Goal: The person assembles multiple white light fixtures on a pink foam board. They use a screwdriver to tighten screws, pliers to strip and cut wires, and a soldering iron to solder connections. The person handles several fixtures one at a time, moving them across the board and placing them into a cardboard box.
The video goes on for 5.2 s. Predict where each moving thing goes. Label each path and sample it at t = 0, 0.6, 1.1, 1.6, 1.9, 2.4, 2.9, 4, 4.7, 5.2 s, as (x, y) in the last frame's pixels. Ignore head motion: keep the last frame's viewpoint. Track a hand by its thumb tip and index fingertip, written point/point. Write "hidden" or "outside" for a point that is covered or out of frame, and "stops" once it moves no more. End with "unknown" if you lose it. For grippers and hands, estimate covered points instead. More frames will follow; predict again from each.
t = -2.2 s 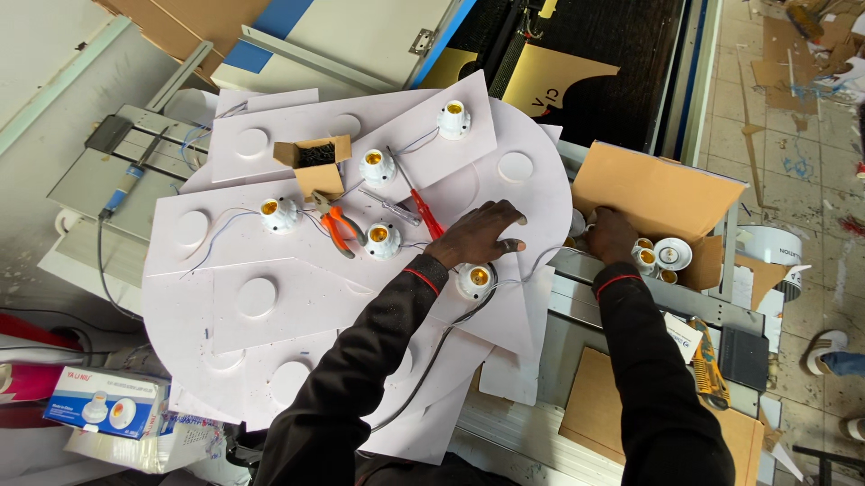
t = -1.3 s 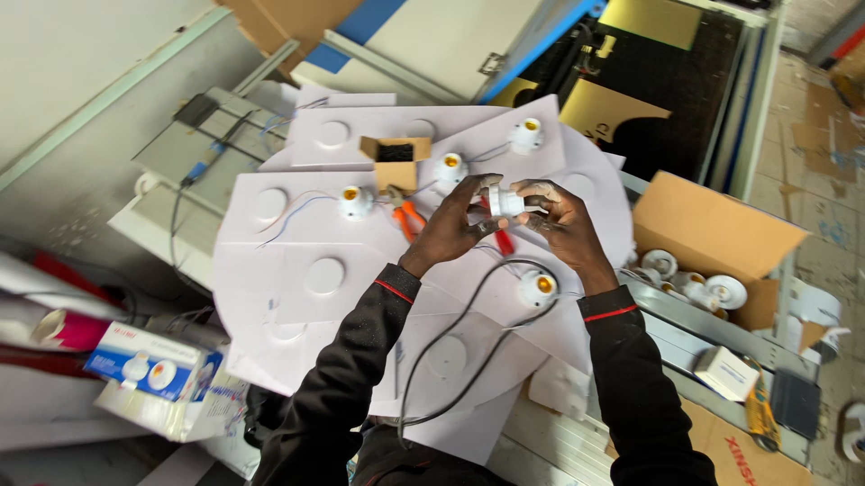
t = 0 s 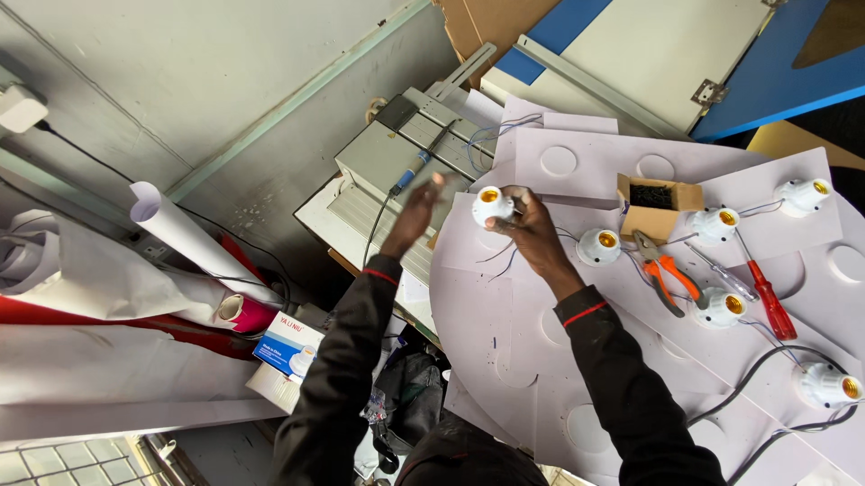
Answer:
white light bulb socket: (492, 205) (539, 202) (502, 276) (572, 376) (569, 396) (577, 350) (575, 293) (651, 184) (680, 177) (673, 170)
blue-handled soldering iron: (420, 161) (401, 123) (386, 184) (409, 250) (429, 246) (450, 273) (430, 294) (529, 212) (502, 219) (529, 239)
left hand: (444, 187)/(456, 183) (391, 160)/(384, 144) (389, 207)/(377, 218) (418, 278)/(401, 281) (446, 273)/(435, 277) (446, 310)/(441, 304) (426, 325)/(421, 326) (522, 232)/(514, 232) (503, 242)/(491, 231) (524, 256)/(518, 250)
right hand: (487, 220)/(500, 192) (527, 213)/(544, 187) (500, 285)/(492, 258) (569, 391)/(558, 355) (568, 415)/(559, 382) (572, 364)/(571, 324) (578, 296)/(579, 277) (634, 202)/(671, 173) (661, 192)/(694, 164) (661, 184)/(693, 156)

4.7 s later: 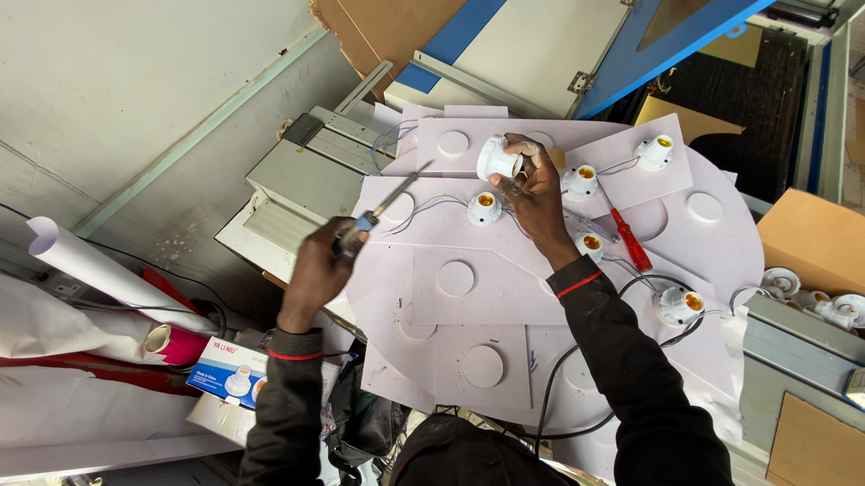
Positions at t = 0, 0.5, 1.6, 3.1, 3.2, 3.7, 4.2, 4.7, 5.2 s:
white light bulb socket: (499, 159) (491, 154) (469, 173) (477, 181) (472, 182) (464, 185) (472, 187) (481, 183) (482, 186)
blue-handled soldering iron: (369, 219) (398, 233) (395, 243) (397, 236) (389, 233) (377, 225) (385, 225) (392, 224) (392, 226)
left hand: (367, 236)/(361, 230) (391, 246)/(388, 244) (393, 257)/(386, 256) (395, 248)/(385, 255) (383, 248)/(380, 245) (367, 236)/(367, 236) (375, 238)/(373, 233) (384, 236)/(381, 227) (384, 235)/(380, 237)
right hand: (488, 174)/(506, 147) (486, 167)/(502, 141) (465, 188)/(475, 159) (473, 192)/(482, 167) (467, 192)/(477, 167) (459, 196)/(473, 171) (469, 197)/(482, 174) (478, 195)/(491, 170) (476, 197)/(491, 174)

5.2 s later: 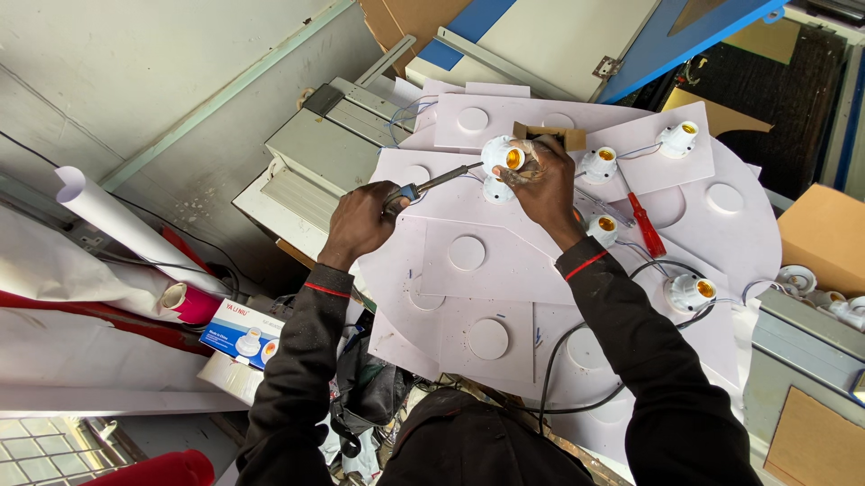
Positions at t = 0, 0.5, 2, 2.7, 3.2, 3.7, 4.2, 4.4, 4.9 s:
white light bulb socket: (503, 157) (500, 155) (501, 148) (500, 151) (507, 161) (509, 161) (495, 154) (508, 145) (558, 122)
blue-handled soldering iron: (411, 192) (411, 190) (410, 187) (412, 189) (419, 192) (420, 190) (423, 190) (426, 188) (398, 205)
left hand: (402, 200)/(398, 202) (400, 201)/(396, 202) (408, 200)/(400, 187) (412, 203)/(402, 189) (415, 205)/(409, 191) (416, 204)/(411, 190) (421, 201)/(413, 194) (422, 200)/(412, 194) (391, 213)/(389, 218)
right hand: (497, 168)/(513, 145) (494, 166)/(512, 143) (494, 157)/(511, 137) (494, 159)/(511, 137) (502, 170)/(518, 150) (502, 170)/(519, 149) (490, 167)/(503, 144) (499, 156)/(519, 136) (555, 134)/(576, 111)

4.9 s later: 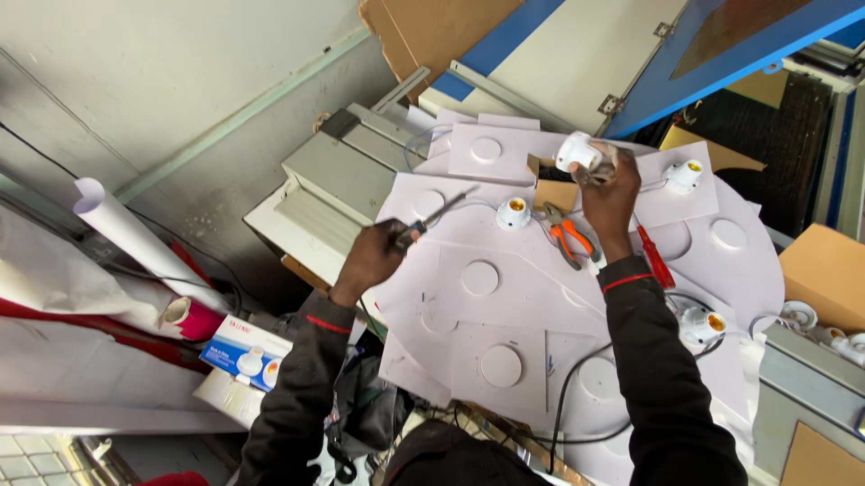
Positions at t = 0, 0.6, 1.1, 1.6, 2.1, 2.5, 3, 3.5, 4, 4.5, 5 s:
white light bulb socket: (577, 153) (524, 185) (521, 180) (523, 188) (524, 204) (525, 205) (522, 202) (519, 203) (519, 200) (513, 199) (519, 183)
left hand: (412, 234)/(408, 239) (427, 232)/(420, 230) (422, 239)/(416, 230) (425, 239)/(420, 230) (429, 242)/(422, 233) (429, 241)/(422, 235) (427, 240)/(421, 233) (427, 239)/(420, 230) (428, 239)/(421, 228) (428, 236)/(418, 224) (415, 226)/(411, 210)
right hand: (573, 163)/(595, 143) (543, 184)/(539, 167) (539, 189)/(538, 165) (539, 196)/(539, 174) (539, 210)/(535, 188) (536, 209)/(533, 187) (534, 207)/(531, 184) (532, 209)/(530, 185) (531, 204)/(529, 182) (528, 205)/(525, 182) (519, 192)/(530, 157)

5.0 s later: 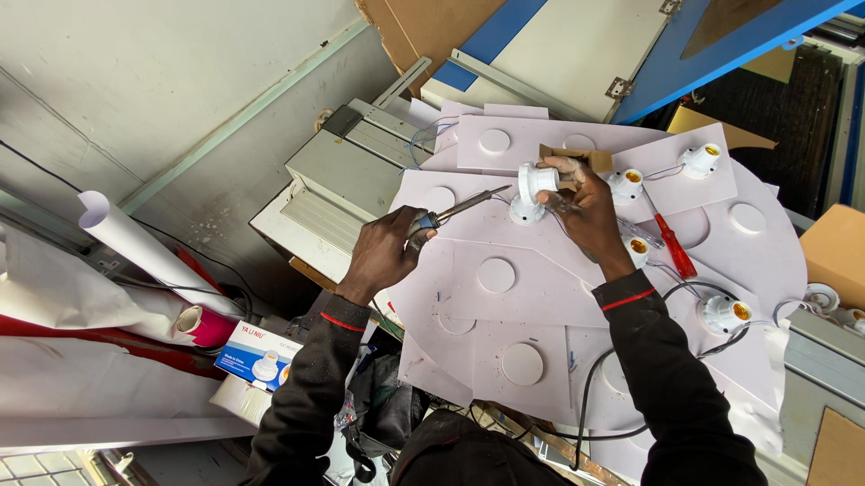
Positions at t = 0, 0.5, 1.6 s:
white light bulb socket: (537, 182) (542, 182) (544, 207)
blue-handled soldering iron: (431, 220) (435, 224) (449, 224)
left hand: (431, 232)/(425, 215) (434, 236)/(429, 219) (448, 236)/(444, 218)
right hand: (537, 192)/(547, 155) (565, 185)/(552, 164) (568, 186)/(547, 179)

